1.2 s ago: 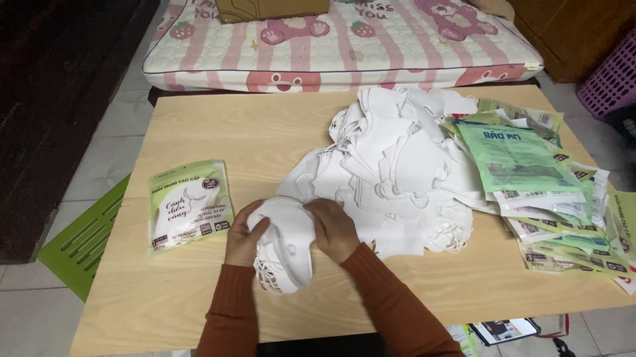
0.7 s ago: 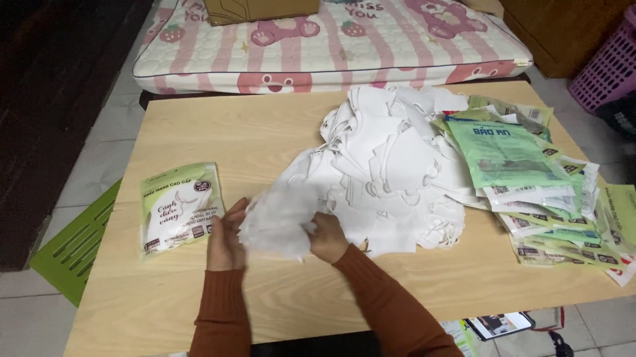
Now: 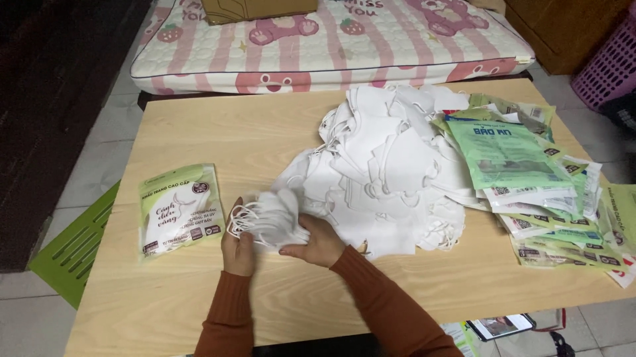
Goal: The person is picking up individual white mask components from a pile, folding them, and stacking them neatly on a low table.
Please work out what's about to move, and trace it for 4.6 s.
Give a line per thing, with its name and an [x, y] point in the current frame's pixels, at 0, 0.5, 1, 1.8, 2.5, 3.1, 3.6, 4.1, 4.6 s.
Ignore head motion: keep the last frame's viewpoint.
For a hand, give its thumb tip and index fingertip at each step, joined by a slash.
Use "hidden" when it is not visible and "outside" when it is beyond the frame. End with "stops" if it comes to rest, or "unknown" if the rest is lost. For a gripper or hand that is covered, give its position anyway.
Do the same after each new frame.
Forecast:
left hand: [246, 229]/[238, 201] [275, 257]/[261, 199] [265, 206]/[270, 201] stops
right hand: [278, 252]/[284, 220] [291, 252]/[285, 229] [303, 223]/[299, 201] [305, 223]/[301, 208] [303, 221]/[300, 204] [292, 238]/[294, 207] [298, 230]/[296, 208] [299, 223]/[299, 195] [297, 227]/[295, 206]

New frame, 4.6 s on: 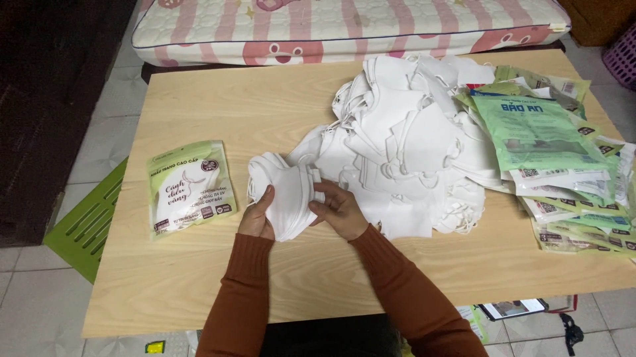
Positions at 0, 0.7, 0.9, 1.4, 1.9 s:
right hand: [311, 205]/[308, 184] [315, 199]/[311, 182] [316, 195]/[313, 172] [315, 198]/[312, 173] [313, 201]/[311, 177]

